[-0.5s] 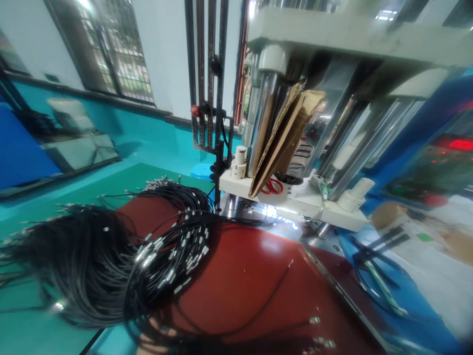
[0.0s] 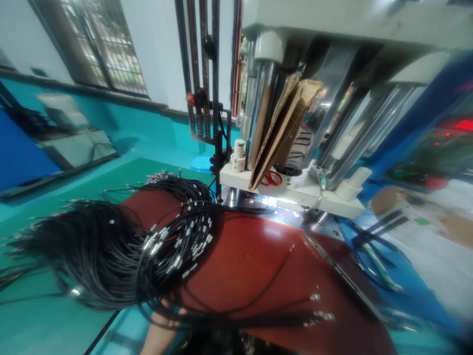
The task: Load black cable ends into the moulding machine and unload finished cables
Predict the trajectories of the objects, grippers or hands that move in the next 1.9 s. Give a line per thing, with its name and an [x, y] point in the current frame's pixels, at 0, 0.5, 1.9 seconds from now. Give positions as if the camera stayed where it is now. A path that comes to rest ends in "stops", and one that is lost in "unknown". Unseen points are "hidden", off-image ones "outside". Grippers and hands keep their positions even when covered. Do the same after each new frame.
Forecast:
small bunch of black cables with metal ends: [233, 321] [233, 321] [263, 337]

